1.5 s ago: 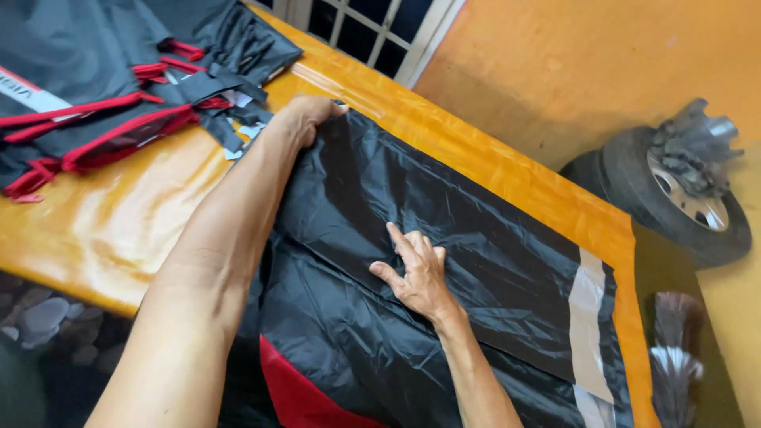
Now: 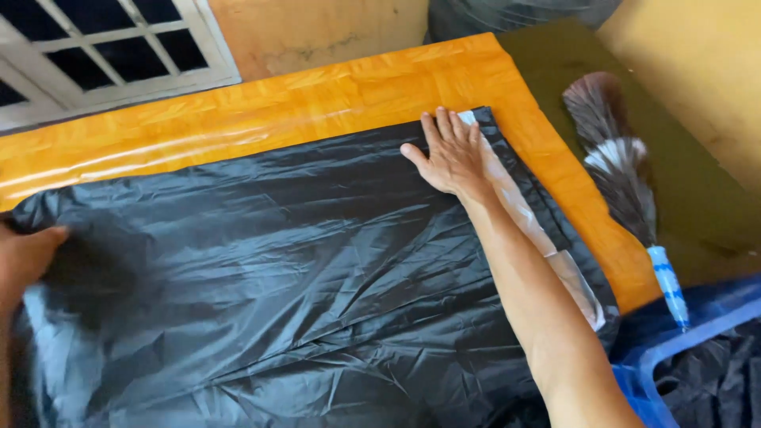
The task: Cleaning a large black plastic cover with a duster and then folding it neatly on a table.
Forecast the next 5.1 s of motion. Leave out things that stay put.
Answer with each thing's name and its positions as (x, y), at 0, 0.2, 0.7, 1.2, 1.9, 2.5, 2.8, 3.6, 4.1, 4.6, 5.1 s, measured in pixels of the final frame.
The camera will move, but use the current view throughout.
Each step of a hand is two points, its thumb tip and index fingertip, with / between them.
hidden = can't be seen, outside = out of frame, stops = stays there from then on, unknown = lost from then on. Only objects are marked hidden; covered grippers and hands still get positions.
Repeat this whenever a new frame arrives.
black plastic cover with red panel and silver stripe: (297, 291) (317, 296) (314, 291) (306, 270) (302, 273) (307, 302) (316, 319) (331, 332) (334, 342) (309, 352) (258, 279)
left hand: (70, 226)/(48, 231) (227, 188)/(206, 142) (231, 199)/(189, 158) (229, 197)/(193, 155) (159, 186)/(148, 174) (273, 308)/(266, 243) (276, 311)/(265, 244) (282, 330)/(267, 248) (281, 333)/(267, 251) (254, 307)/(245, 241) (86, 221)/(173, 225)
right hand: (405, 144)/(424, 111) (404, 137)/(424, 108) (401, 131)/(422, 108) (210, 199)/(229, 142) (423, 131)/(448, 98) unknown

